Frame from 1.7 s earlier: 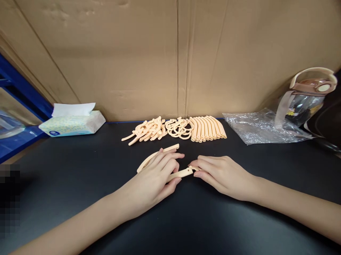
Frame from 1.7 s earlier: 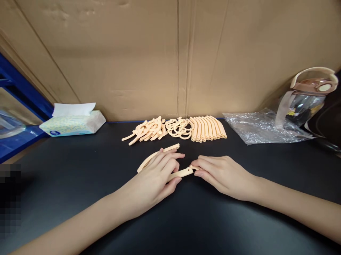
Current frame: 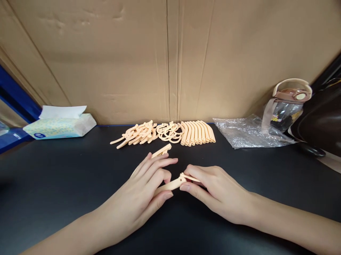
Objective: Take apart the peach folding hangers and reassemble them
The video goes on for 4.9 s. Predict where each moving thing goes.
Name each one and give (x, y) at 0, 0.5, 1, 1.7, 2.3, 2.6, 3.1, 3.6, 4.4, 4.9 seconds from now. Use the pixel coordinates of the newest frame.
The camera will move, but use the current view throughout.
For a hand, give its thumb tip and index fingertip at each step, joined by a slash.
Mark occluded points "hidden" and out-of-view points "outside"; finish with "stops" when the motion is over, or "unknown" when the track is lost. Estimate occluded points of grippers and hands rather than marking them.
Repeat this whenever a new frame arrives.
peach folding hanger: (166, 183) (162, 175) (164, 177) (164, 190) (155, 179) (154, 181) (152, 190) (155, 182) (158, 184) (162, 183)
peach notched hanger end piece: (192, 178) (187, 176) (189, 178) (189, 185) (172, 165) (172, 174) (165, 191) (169, 184) (170, 179) (174, 173)
left hand: (167, 189)/(168, 189) (166, 189)/(165, 194) (169, 190)/(164, 196) (163, 182)/(163, 185) (154, 161)/(155, 160) (146, 156)/(150, 158) (145, 157)/(149, 158) (155, 164)/(159, 163) (153, 165)/(164, 168) (154, 166)/(163, 165)
right hand: (182, 182)/(196, 190) (180, 180)/(193, 188) (183, 182)/(193, 187) (185, 187)/(190, 186) (192, 174)/(180, 180) (193, 178)/(182, 188) (183, 211)/(175, 204) (191, 188)/(170, 195) (186, 178)/(174, 178) (188, 172)/(180, 169)

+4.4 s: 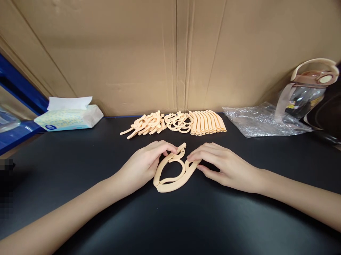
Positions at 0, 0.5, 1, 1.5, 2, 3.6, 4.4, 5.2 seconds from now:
peach folding hanger: (174, 171) (178, 170) (185, 177) (195, 180) (188, 167) hidden (135, 151) (135, 151)
peach notched hanger end piece: (188, 166) (190, 160) (192, 160) (191, 159) (179, 155) hidden (130, 146) (130, 146)
left hand: (167, 153)/(177, 156) (167, 154)/(175, 153) (169, 160)/(177, 153) (172, 172)/(183, 154) (174, 178)/(185, 150) unknown
right hand: (200, 165)/(189, 165) (202, 159)/(194, 156) (201, 157)/(195, 151) (201, 156)/(196, 150) (196, 187)/(183, 151) (196, 180)/(186, 147) (196, 176)/(186, 149) (213, 116)/(217, 112)

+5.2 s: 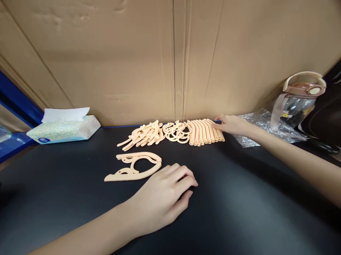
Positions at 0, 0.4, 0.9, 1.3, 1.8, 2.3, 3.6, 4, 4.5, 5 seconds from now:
peach curved hanger arm: (218, 130) (221, 130) (205, 134) (195, 167) (194, 167) (191, 165) (189, 166) (189, 165) (191, 161) (191, 161)
peach curved hanger arm: (215, 131) (218, 131) (204, 137) (195, 173) (194, 172) (191, 171) (189, 171) (189, 170) (191, 166) (192, 166)
peach notched hanger end piece: hidden hidden hidden hidden hidden hidden hidden (149, 137) (180, 144) (189, 164)
left hand: (189, 191)/(198, 190) (188, 190)/(197, 189) (182, 181)/(191, 178) (181, 174)/(186, 167) (180, 173)/(182, 171) (157, 145)/(157, 145) (154, 138)/(155, 135) (154, 138)/(155, 139) (171, 150)/(168, 151) (174, 166)/(174, 170)
right hand: (212, 125)/(215, 121) (214, 126)/(216, 120) (203, 134)/(198, 127) (199, 173)/(196, 171) (196, 172)/(194, 170) (195, 172)/(194, 168) (192, 171)/(190, 168) (192, 172)/(190, 168) (193, 167)/(194, 163) (201, 160)/(198, 156)

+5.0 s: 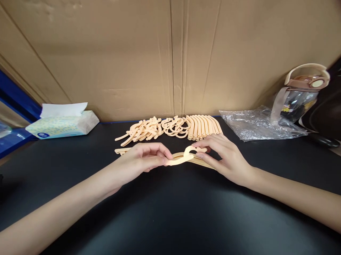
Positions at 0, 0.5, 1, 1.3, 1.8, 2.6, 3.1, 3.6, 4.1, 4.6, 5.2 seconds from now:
peach notched hanger end piece: (185, 157) (184, 183) (180, 187) (181, 187) (180, 190) (180, 190) (180, 190) (180, 190) (180, 189) (180, 187) (177, 185)
peach hanger hook: hidden hidden hidden hidden hidden (180, 128) (207, 189) (197, 197) (200, 198) (201, 194) (199, 191)
left hand: (171, 159)/(171, 163) (177, 197)/(174, 198) (168, 199)/(163, 200) (167, 200)/(163, 202) (169, 158)/(165, 165) (176, 127)/(174, 130) (199, 189)/(199, 195) (186, 175)/(187, 174) (185, 176)/(185, 164) (186, 188)/(191, 177) (182, 183)/(183, 181)
right hand: (197, 153)/(194, 150) (192, 175)/(188, 169) (191, 177)/(187, 174) (191, 179)/(189, 176) (193, 168)/(187, 167) (195, 162)/(192, 166) (205, 154)/(198, 142) (199, 185)/(200, 176) (202, 171)/(199, 179) (207, 169)/(198, 178) (202, 167)/(196, 177)

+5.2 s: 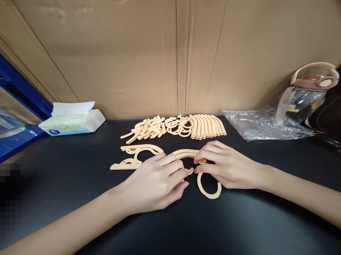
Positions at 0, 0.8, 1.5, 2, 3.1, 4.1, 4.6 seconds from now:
peach notched hanger end piece: hidden (141, 133) (156, 124) (188, 169) (173, 181) stops
left hand: (186, 180)/(187, 178) (147, 132)/(135, 139) (156, 134)/(148, 138) (177, 184)/(168, 190) (160, 195)/(151, 194) (170, 194)/(161, 191) (173, 185)/(163, 188)
right hand: (205, 165)/(199, 174) (205, 166)/(198, 172) (205, 163)/(199, 168) (202, 158)/(195, 148) (202, 159)/(196, 162) stops

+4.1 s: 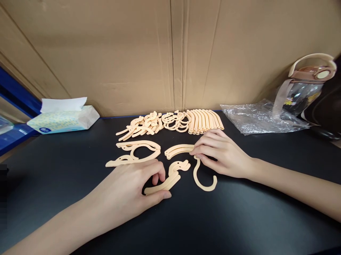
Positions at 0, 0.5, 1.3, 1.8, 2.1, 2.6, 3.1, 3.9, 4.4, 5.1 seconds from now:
peach curved hanger arm: (186, 151) (186, 151) (186, 151) (186, 151) (186, 151) (186, 151) (186, 151) (186, 151) (186, 151) (193, 162)
peach notched hanger end piece: (173, 181) (173, 181) (172, 180) (175, 193) (187, 222) (189, 227) stops
peach hanger hook: (198, 181) (198, 181) (200, 178) (222, 151) (213, 124) (208, 129) (207, 129) (207, 131) (206, 130) (205, 127)
peach notched hanger end piece: (171, 177) (171, 176) (173, 168) (180, 179) (187, 204) (188, 216) stops
left hand: (167, 190)/(157, 186) (170, 181)/(159, 183) (172, 187)/(182, 174) (178, 199)/(190, 186) (194, 232)/(207, 210) (147, 135)/(138, 143) (153, 133)/(143, 141) (141, 123)/(133, 119) (174, 156)/(176, 153) (171, 156)/(169, 158)
right hand: (198, 154)/(193, 157) (198, 154)/(192, 158) (200, 164)/(194, 168) (204, 147)/(202, 148) (202, 135)/(203, 136) (201, 136)/(201, 140) (201, 137)/(201, 140) (200, 139)/(201, 142) (200, 139)/(200, 140) (200, 136)/(199, 139)

